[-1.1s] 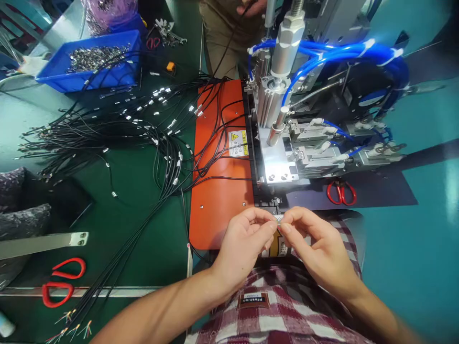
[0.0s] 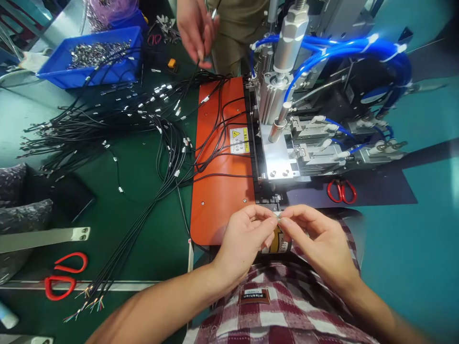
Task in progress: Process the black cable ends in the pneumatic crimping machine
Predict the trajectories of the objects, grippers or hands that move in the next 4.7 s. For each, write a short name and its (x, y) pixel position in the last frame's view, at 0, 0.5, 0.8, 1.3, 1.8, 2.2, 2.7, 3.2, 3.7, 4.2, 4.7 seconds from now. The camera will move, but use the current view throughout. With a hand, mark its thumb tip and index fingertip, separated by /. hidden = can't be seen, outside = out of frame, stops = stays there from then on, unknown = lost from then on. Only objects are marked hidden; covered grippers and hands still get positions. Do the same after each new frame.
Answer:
black cable with stripped wire end: (278, 216) (277, 216) (277, 217) (279, 218) (278, 218) (278, 218) (278, 218) (279, 218) (282, 220) (280, 204) (283, 200)
left hand: (281, 217)/(276, 221) (280, 218)/(274, 222) (280, 219)/(274, 223) (283, 221)/(276, 224) (281, 218)/(275, 224) (280, 218)/(275, 222) (280, 218)/(275, 223) (281, 220)/(276, 221) (282, 215)/(274, 223) (276, 207)/(277, 206) (262, 210)/(275, 203)
right hand: (281, 219)/(280, 221) (278, 217)/(281, 224) (280, 218)/(282, 223) (282, 222)/(281, 228) (282, 221)/(281, 223) (282, 217)/(281, 226) (281, 221)/(280, 223) (281, 218)/(284, 230) (286, 224)/(287, 234) (282, 200)/(288, 212) (290, 194)/(292, 205)

